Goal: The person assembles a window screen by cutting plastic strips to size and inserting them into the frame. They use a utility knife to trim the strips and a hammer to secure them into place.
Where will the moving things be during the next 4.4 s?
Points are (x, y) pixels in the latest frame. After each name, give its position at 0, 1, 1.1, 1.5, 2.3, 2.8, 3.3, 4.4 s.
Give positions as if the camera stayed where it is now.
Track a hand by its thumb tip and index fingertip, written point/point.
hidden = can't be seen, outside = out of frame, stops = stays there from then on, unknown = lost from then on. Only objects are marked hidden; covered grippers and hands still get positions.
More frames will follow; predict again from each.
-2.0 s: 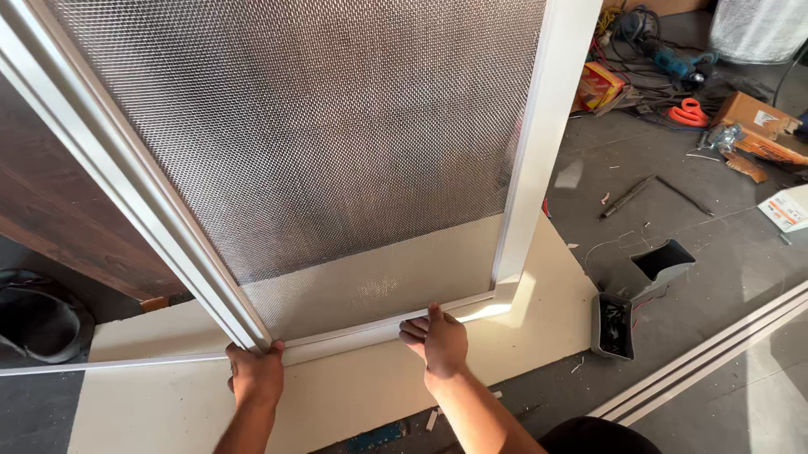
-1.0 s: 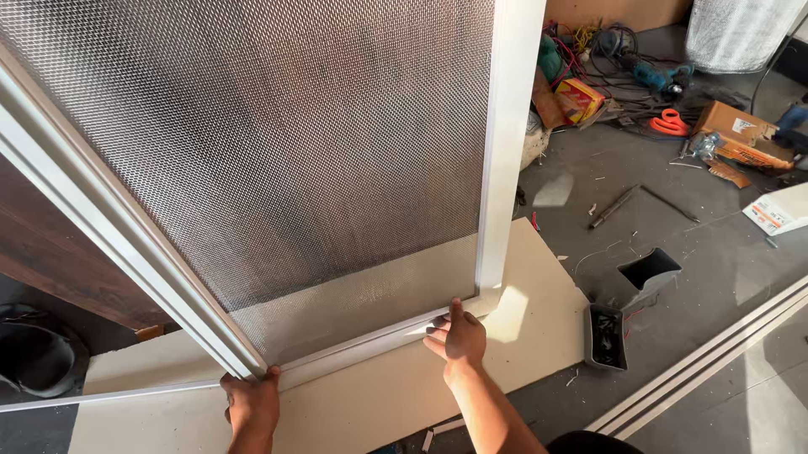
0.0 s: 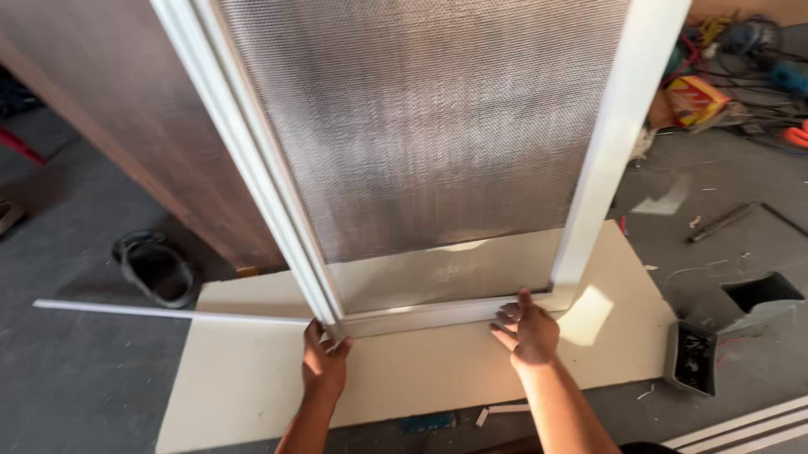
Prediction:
short white plastic strip: (436, 306) (311, 399) (307, 402) (301, 397) stops
blue cutting blade: (429, 421) (429, 421) (429, 421) (423, 424) (422, 424) (426, 396) (430, 370) (412, 380)
left hand: (349, 340)/(318, 321) (356, 395)/(362, 382) (343, 396)/(350, 383) (383, 386)/(380, 366) (394, 380)/(389, 370) (393, 379)/(393, 370) (400, 375)/(395, 367) (401, 377)/(397, 371)
right hand: (523, 291)/(513, 304) (425, 404)/(430, 401) (439, 427)/(439, 414) (446, 442)/(441, 424) (434, 445)/(441, 417) (446, 429)/(452, 419) (432, 386)/(438, 384) (418, 414)/(424, 387)

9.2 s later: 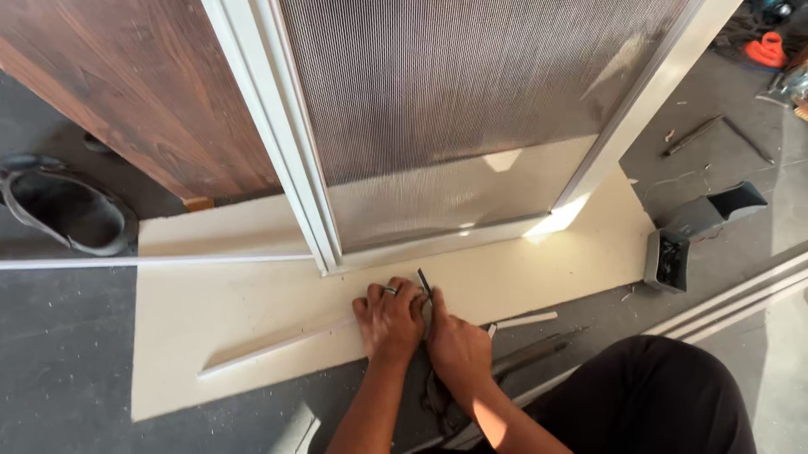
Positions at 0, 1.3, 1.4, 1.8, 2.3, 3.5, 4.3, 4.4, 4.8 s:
short white plastic strip: (314, 333) (317, 334) (317, 336) (305, 396) (299, 433) (318, 421) (310, 417) (309, 421) (320, 406)
blue cutting blade: (427, 286) (432, 287) (434, 296) (461, 304) (442, 332) (439, 340) (455, 334) (462, 328) (450, 325)
left hand: (421, 298)/(416, 295) (417, 301)/(417, 293) (417, 303)/(415, 294) (423, 336)/(425, 325) (420, 388)/(424, 374) (420, 371)/(424, 360) (417, 373)/(422, 353) (419, 375)/(425, 357) (424, 381)/(432, 361)
right hand: (447, 333)/(445, 293) (448, 331)/(446, 298) (447, 330)/(446, 300) (474, 318)/(466, 321) (456, 364)/(443, 353) (430, 363)/(436, 378) (464, 332)/(454, 360) (460, 335)/(460, 362) (447, 344)/(457, 366)

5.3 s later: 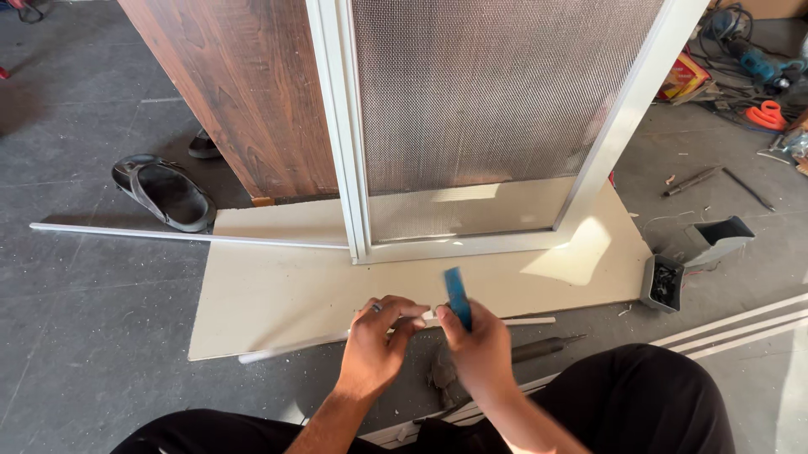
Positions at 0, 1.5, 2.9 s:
short white plastic strip: (338, 337) (323, 340) (457, 241)
blue cutting blade: (457, 298) (420, 340) (420, 340)
left hand: (414, 322)/(423, 309) (412, 318)/(412, 300) (379, 241)/(350, 236)
right hand: (443, 309)/(453, 316) (453, 304)/(448, 300) (538, 238)/(526, 239)

